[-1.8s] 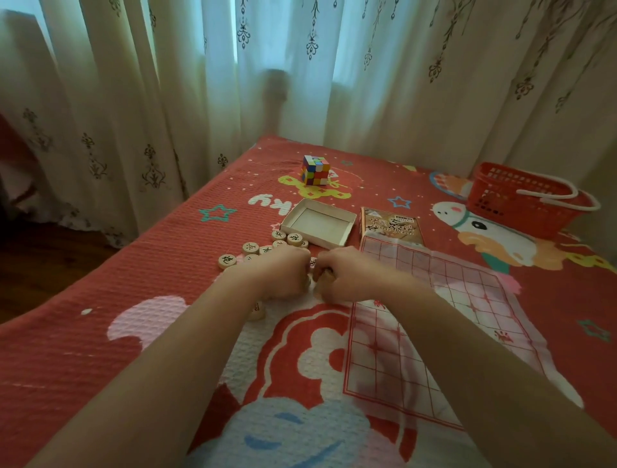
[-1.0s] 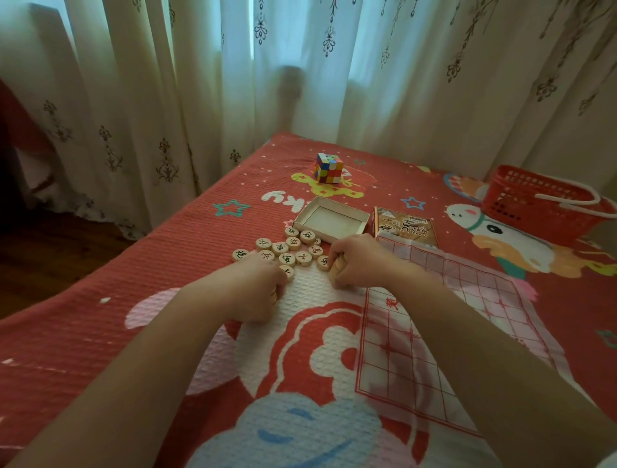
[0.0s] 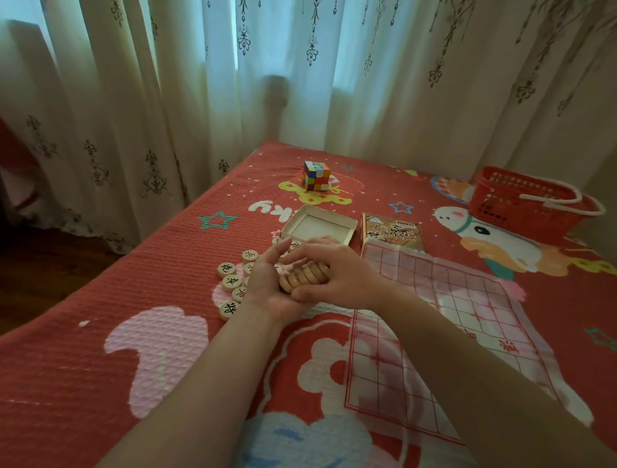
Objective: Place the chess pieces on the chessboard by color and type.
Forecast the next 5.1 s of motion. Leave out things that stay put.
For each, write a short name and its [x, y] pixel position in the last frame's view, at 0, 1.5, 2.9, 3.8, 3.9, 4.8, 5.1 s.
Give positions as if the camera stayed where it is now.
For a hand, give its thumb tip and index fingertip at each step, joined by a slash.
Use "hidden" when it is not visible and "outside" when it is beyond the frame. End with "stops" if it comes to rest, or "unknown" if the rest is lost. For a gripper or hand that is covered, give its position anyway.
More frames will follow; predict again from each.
handful of wooden chess pieces: [304, 277] [416, 321] [426, 329] [426, 332] [422, 327] [426, 298] [432, 315]
black advisor chess piece: hidden [499, 372] [538, 450] stops
red elephant chess piece: hidden [447, 310] [470, 327] [481, 334] [495, 328] [479, 299] [465, 274]
left hand: [300, 237]/[327, 244] [440, 311]/[443, 301] [450, 324]/[457, 313] [460, 336]/[457, 315] [457, 323]/[452, 308] [445, 277]/[451, 278] [452, 300]/[456, 295]
right hand: [291, 295]/[280, 263] [471, 381]/[464, 352] [458, 338]/[464, 318] [469, 340]/[467, 313] [477, 334]/[484, 306] [469, 306]/[473, 293] [456, 280]/[458, 271]

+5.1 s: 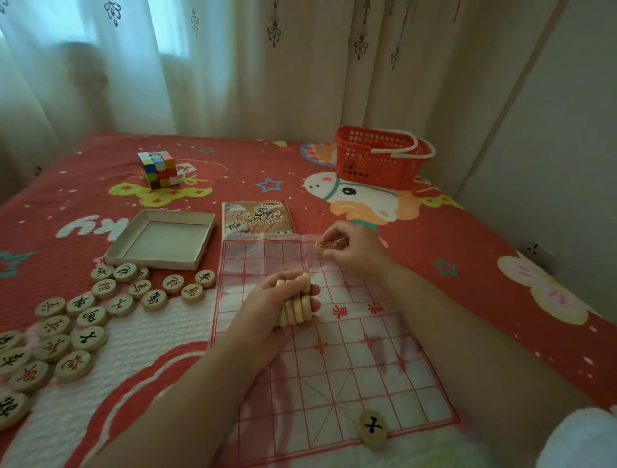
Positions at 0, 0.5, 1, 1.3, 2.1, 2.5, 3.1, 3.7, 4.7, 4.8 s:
red-lined chessboard sheet: [312, 315] [312, 315] [312, 315] [318, 310] [324, 327] stops
handful of wooden chess pieces: [294, 303] [293, 298] [293, 297] [287, 285] [284, 304] [284, 301] [287, 302] [268, 290] [286, 304] [286, 305]
red general chess piece: hidden hidden hidden hidden [312, 275] [314, 277] [316, 278] [331, 246] hidden hidden
left hand: [309, 281]/[313, 274] [309, 277]/[314, 269] [307, 274]/[313, 268] [300, 258]/[304, 253] [302, 274]/[316, 273] [306, 282]/[312, 270] [309, 289]/[311, 276] [284, 263]/[289, 262] [293, 252]/[315, 270] [296, 254]/[317, 272]
right hand: [322, 252]/[321, 242] [332, 245]/[332, 239] [348, 234]/[338, 226] [307, 302]/[300, 272] [306, 282]/[302, 263] [308, 287]/[306, 257] [315, 292]/[311, 253] [329, 254]/[326, 234] [294, 281]/[288, 258] [294, 280]/[292, 261]

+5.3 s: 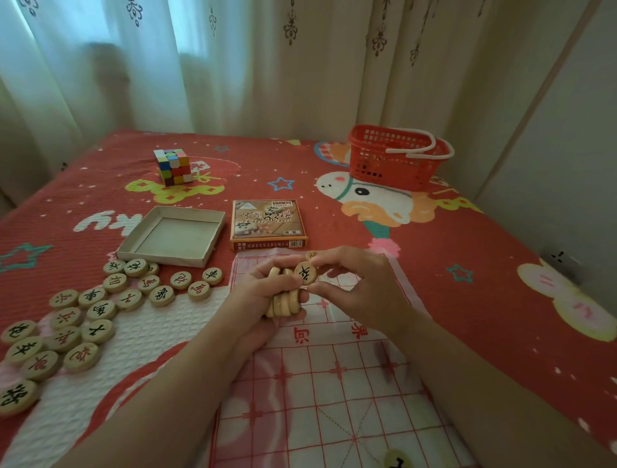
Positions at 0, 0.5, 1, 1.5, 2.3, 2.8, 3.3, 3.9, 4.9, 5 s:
handful of wooden chess pieces: [283, 297] [284, 298] [279, 302] [293, 312] [309, 317] [316, 327] [328, 331] [325, 331] [312, 319] [312, 320]
black soldier chess piece: [305, 273] [305, 278] [355, 292] [431, 342] [439, 360] stops
red soldier chess piece: hidden hidden hidden hidden [332, 311] [357, 304] [364, 309] [362, 306] [408, 297] [408, 297]
left hand: [306, 283]/[312, 262] [302, 283]/[310, 270] [304, 278]/[312, 275] [309, 303]/[326, 294] [334, 294]/[341, 300] [346, 297]/[351, 303] [353, 292]/[361, 310] [355, 300]/[352, 310] [315, 269]/[333, 303] [320, 283]/[339, 304]
right hand: [307, 280]/[310, 257] [306, 283]/[304, 257] [353, 302]/[348, 270] [426, 355]/[421, 331] [336, 319]/[326, 293] [355, 308]/[362, 301] [364, 307]/[356, 292] [355, 326]/[347, 288] [408, 279]/[401, 272] [388, 283]/[382, 272]

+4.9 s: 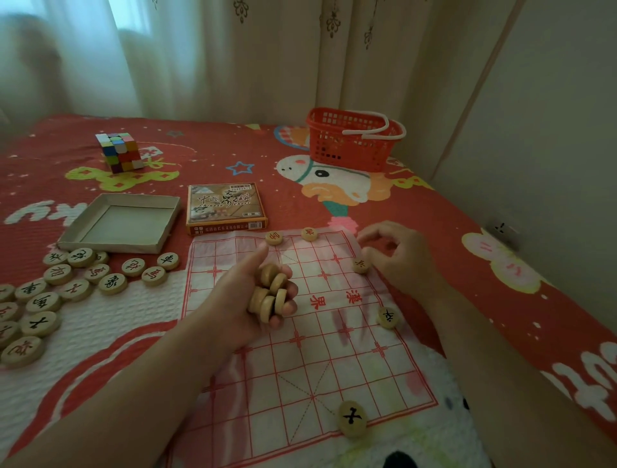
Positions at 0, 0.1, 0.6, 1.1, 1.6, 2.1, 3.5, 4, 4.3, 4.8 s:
handful of wooden chess pieces: [270, 293] [270, 294] [276, 304] [271, 302] [272, 301] [255, 287] [241, 288] stops
red advisor chess piece: hidden hidden hidden [303, 272] [304, 270] [343, 230] hidden hidden hidden [287, 237]
black soldier chess piece: hidden hidden hidden hidden hidden hidden hidden [264, 245] [270, 244] [307, 258]
left hand: [272, 246]/[290, 275] [277, 258]/[295, 277] [303, 267]/[302, 282] [301, 273]/[305, 285] [299, 271]/[309, 281] [270, 265]/[289, 263] [263, 238]/[271, 244] [265, 248]/[271, 257] [270, 247]/[269, 263] [260, 236]/[278, 257]
right hand: [362, 250]/[355, 244] [342, 254]/[334, 243] [295, 277]/[282, 254] [300, 279]/[294, 235] [297, 281]/[298, 225] [334, 240]/[340, 222] [258, 255]/[243, 238] [258, 265]/[251, 218] [268, 262]/[260, 234] [303, 268]/[294, 233]

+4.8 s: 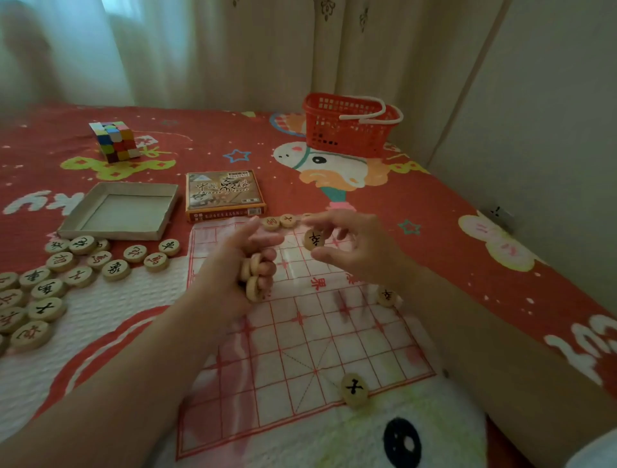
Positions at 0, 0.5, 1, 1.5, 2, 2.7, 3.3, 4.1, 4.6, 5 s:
handful of wooden chess pieces: [252, 275] [245, 269] [262, 273] [268, 274] [272, 276] [276, 277] [263, 276] [250, 261] stops
black soldier chess piece: [314, 239] [357, 295] [353, 303] stops
red chariot chess piece: hidden hidden hidden [294, 258] [309, 253] [322, 261] [332, 279] [352, 210] [347, 216] [347, 216]
left hand: [266, 220]/[285, 240] [247, 229]/[269, 237] [275, 235]/[283, 243] [293, 253]/[296, 255] [299, 248]/[298, 263] [308, 257]/[306, 263] [286, 255]/[294, 262] [264, 238]/[269, 239] [262, 254]/[276, 230] [279, 244]/[292, 229]
right hand: [310, 251]/[300, 217] [357, 308]/[348, 288] [307, 287]/[297, 250] [281, 270]/[284, 239] [293, 266]/[295, 210] [318, 272]/[315, 242] [327, 294]/[326, 255] [348, 215]/[346, 208] [352, 211]/[349, 202] [271, 255]/[258, 237]

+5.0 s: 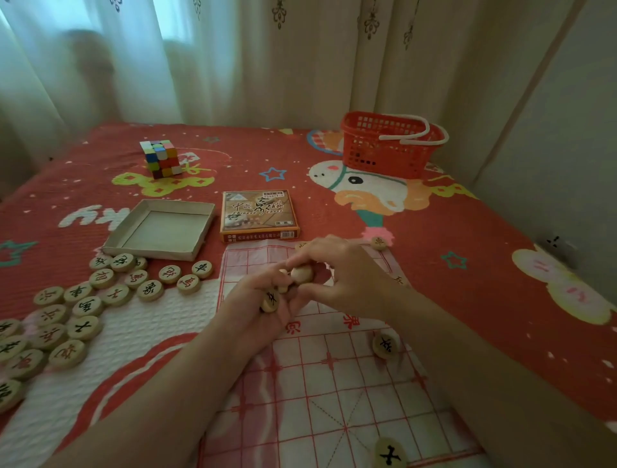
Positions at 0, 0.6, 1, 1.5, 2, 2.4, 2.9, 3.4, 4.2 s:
handful of wooden chess pieces: [273, 297] [280, 295] [284, 280] [322, 311] [338, 333] [322, 324] [321, 325] [320, 324] hidden
black elephant chess piece: [302, 274] [311, 269] [315, 267] [360, 313] [378, 342] [397, 356] [419, 421] [420, 447] [424, 452]
left hand: [306, 281]/[320, 263] [308, 276]/[311, 276] [310, 275]/[308, 272] [350, 311]/[350, 320] [363, 340]/[367, 348] [338, 316]/[365, 319] [333, 315]/[363, 319] [331, 317]/[364, 317] [344, 299]/[363, 297]
right hand: [297, 288]/[284, 267] [316, 255]/[310, 257] [314, 281]/[301, 254] [350, 333]/[352, 301] [376, 358]/[366, 307] [378, 374]/[376, 327] [404, 456]/[394, 409] outside/[397, 423] [343, 304]/[328, 292]

